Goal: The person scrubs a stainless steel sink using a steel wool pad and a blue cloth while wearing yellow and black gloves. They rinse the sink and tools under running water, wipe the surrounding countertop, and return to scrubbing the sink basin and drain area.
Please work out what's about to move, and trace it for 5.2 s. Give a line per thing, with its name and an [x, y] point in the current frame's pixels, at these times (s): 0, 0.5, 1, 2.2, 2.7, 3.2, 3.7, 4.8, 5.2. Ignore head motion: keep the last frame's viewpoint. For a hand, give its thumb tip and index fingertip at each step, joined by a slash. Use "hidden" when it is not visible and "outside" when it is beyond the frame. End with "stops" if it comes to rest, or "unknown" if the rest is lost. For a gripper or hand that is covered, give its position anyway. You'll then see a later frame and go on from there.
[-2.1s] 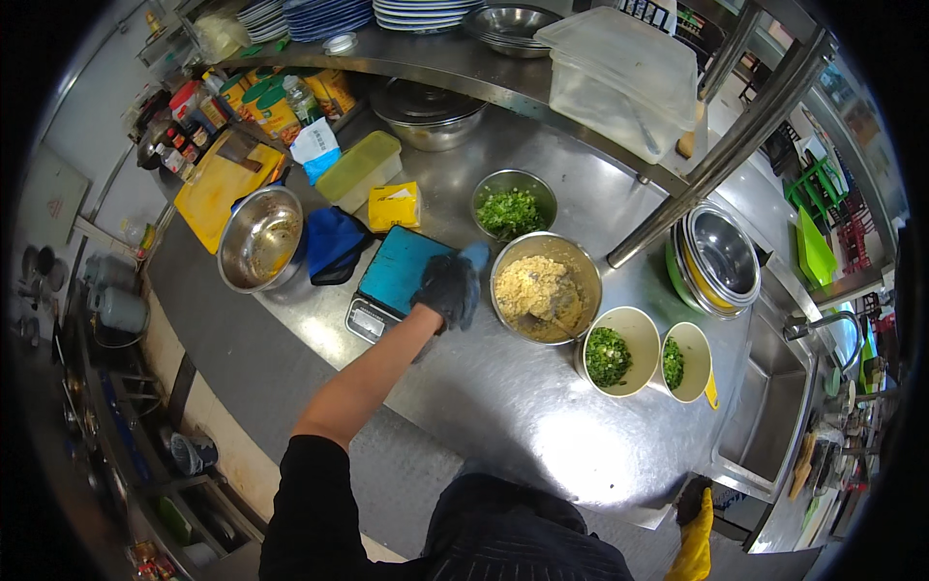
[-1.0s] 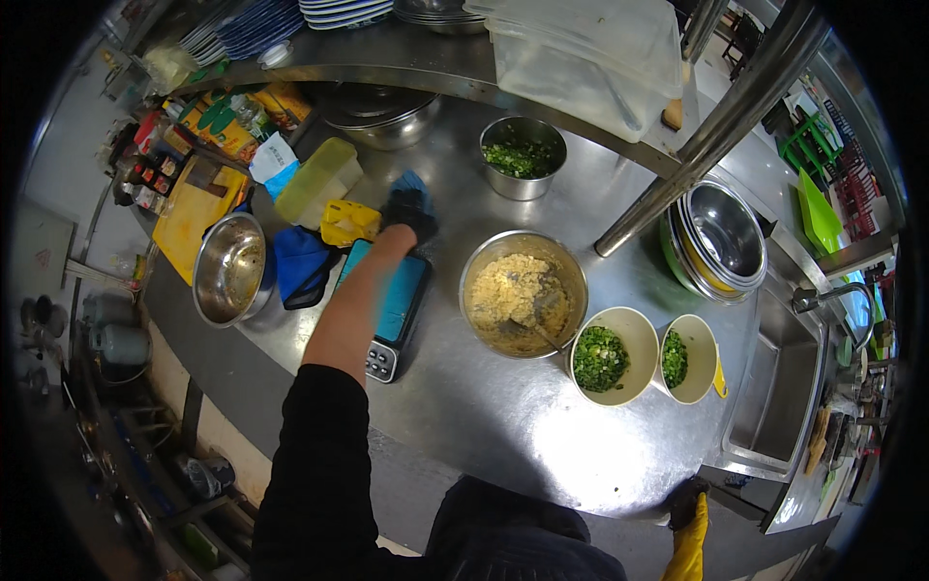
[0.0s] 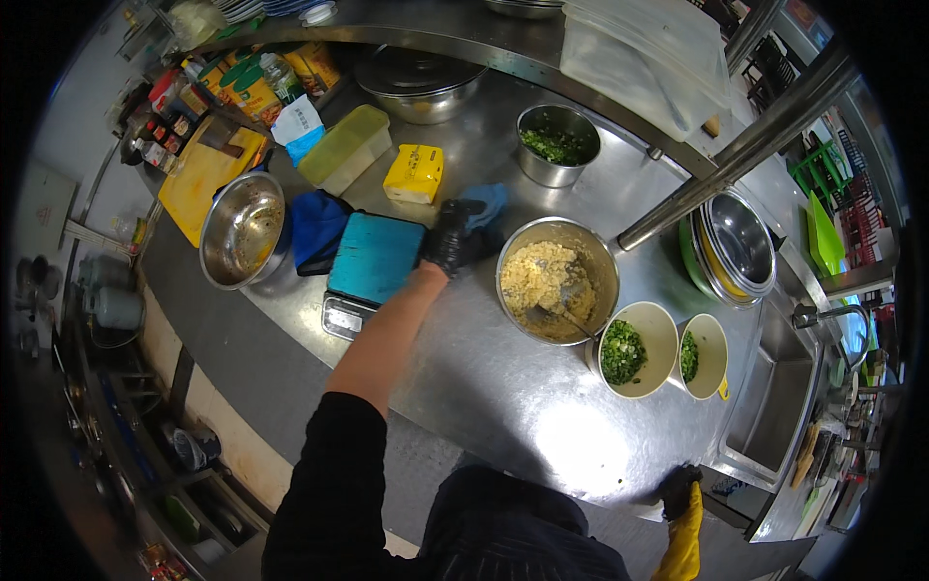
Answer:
blue cloth: [483, 203] [464, 203] [497, 350] [612, 451] [724, 421] [742, 412] [693, 436] [727, 407] [713, 395]
steel wool pad: [676, 489] [676, 487] [673, 487] [680, 545] [664, 572] [697, 547] [740, 483] [764, 446] [762, 441]
left hand: [480, 227]/[483, 206] [463, 226]/[462, 206] [503, 383]/[501, 362] [606, 472]/[610, 465] [729, 430]/[729, 414] [744, 400]/[756, 396] [693, 426]/[701, 420] [735, 396]/[728, 396] [718, 394]/[716, 386]
right hand: [697, 485]/[691, 467] [695, 482]/[688, 465] [695, 483]/[687, 470] [694, 544]/[689, 534] [676, 572]/[674, 563] [708, 550]/[706, 540] [750, 484]/[746, 472] [774, 442]/[768, 436] [772, 436]/[765, 429]

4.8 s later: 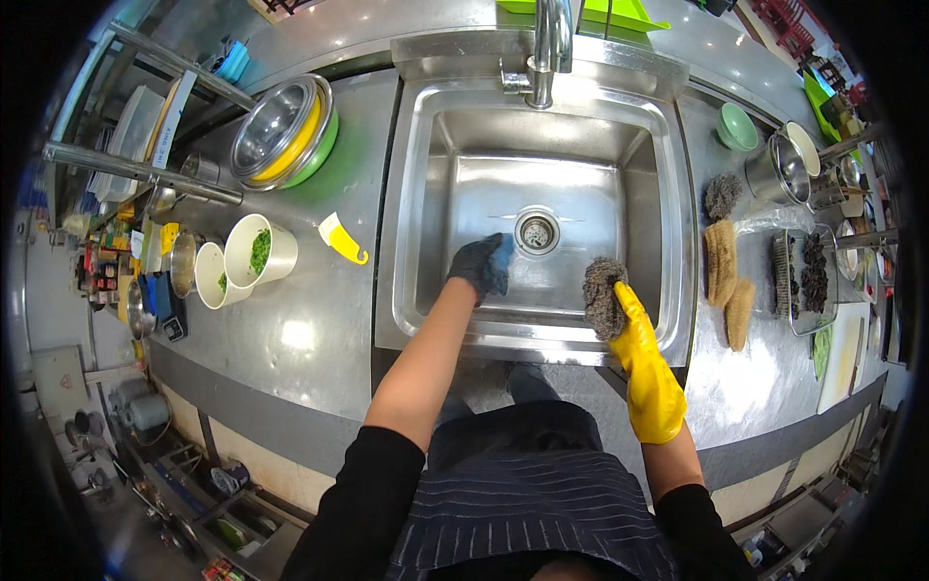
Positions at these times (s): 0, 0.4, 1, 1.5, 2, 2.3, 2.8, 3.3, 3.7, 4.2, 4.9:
blue cloth: [499, 261] [470, 255] [482, 256] [471, 228] [507, 224] [482, 246] [493, 202] [459, 142] [448, 118] [461, 181] [486, 219]
steel wool pad: [604, 296] [594, 288] [592, 282] [595, 279] [609, 294] [572, 281] [556, 278] [568, 243] [537, 231] [519, 209] [535, 218]
chrome faucet handle: [512, 80] [512, 80] [512, 80] [512, 80] [512, 80] [512, 80] [512, 80] [512, 80] [476, 88] [490, 78] [490, 78]
left hand: [499, 243]/[500, 246] [473, 251]/[478, 242] [455, 253]/[454, 251] [442, 222]/[461, 211] [512, 219]/[515, 220] [485, 233]/[481, 222] [486, 192]/[491, 180] [468, 90]/[467, 102] [458, 91]/[453, 88] [461, 139]/[460, 142] [488, 204]/[480, 189]
right hand: [620, 285]/[609, 277] [611, 274]/[597, 268] [597, 264]/[582, 261] [611, 264]/[596, 258] [625, 279]/[613, 268] [586, 268]/[577, 260] [571, 263]/[563, 256] [581, 242]/[569, 237] [531, 214]/[525, 216] [525, 189]/[514, 193] [548, 207]/[535, 200]

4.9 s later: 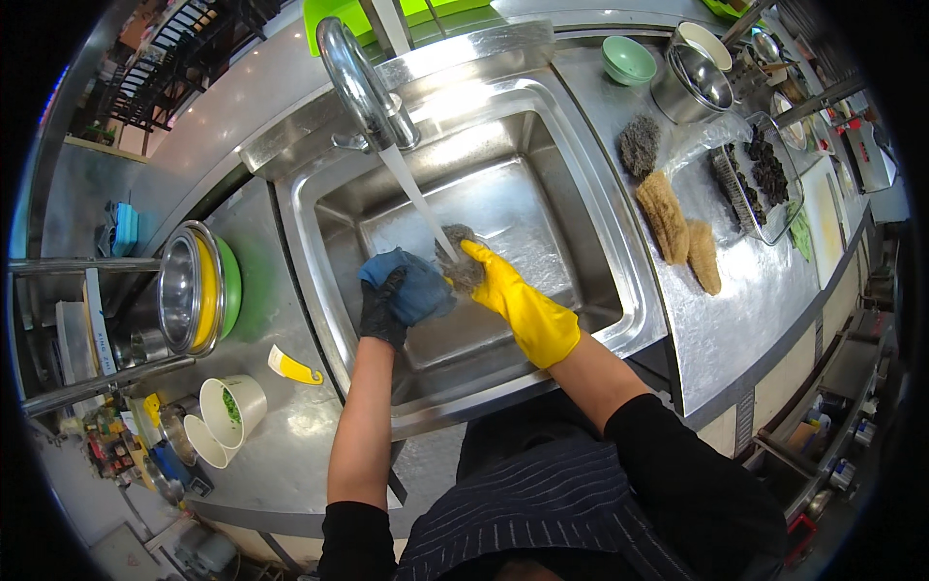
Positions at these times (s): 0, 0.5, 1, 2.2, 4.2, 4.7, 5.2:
blue cloth: [411, 286] [458, 266] [463, 276] [448, 269] [446, 274] [465, 262] [428, 266]
steel wool pad: [459, 259] [504, 265] [510, 265] [516, 292] stops
left hand: [405, 273]/[392, 258] [446, 246]/[440, 236] [434, 244]/[453, 238] [439, 257]/[459, 254] [430, 265]/[443, 270] [462, 264]/[464, 246] [424, 241]/[447, 239]
right hand: [466, 243]/[451, 241] [514, 254]/[503, 250] [518, 264]/[515, 255] [447, 276]/[458, 247] [455, 266]/[447, 257] [479, 258]/[473, 230] [427, 271]/[438, 246]

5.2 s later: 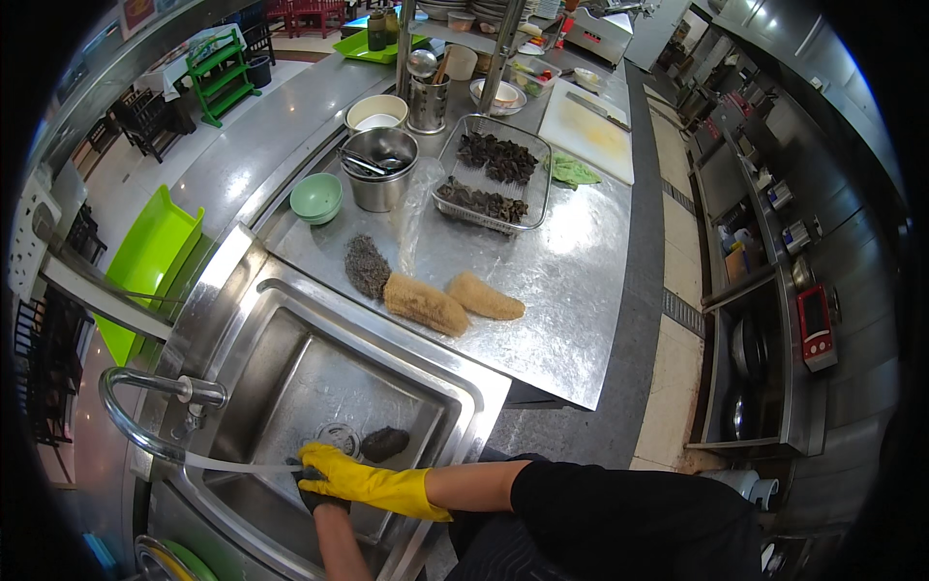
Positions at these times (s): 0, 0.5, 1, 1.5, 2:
left hand: [291, 458]/[306, 443] [303, 468]/[315, 452] [284, 478]/[289, 469] [303, 476]/[317, 458] [313, 467]/[321, 457]
right hand: [308, 480]/[300, 457] [301, 460]/[305, 451] [305, 448]/[313, 427] [291, 457]/[294, 444] [332, 492]/[324, 480]

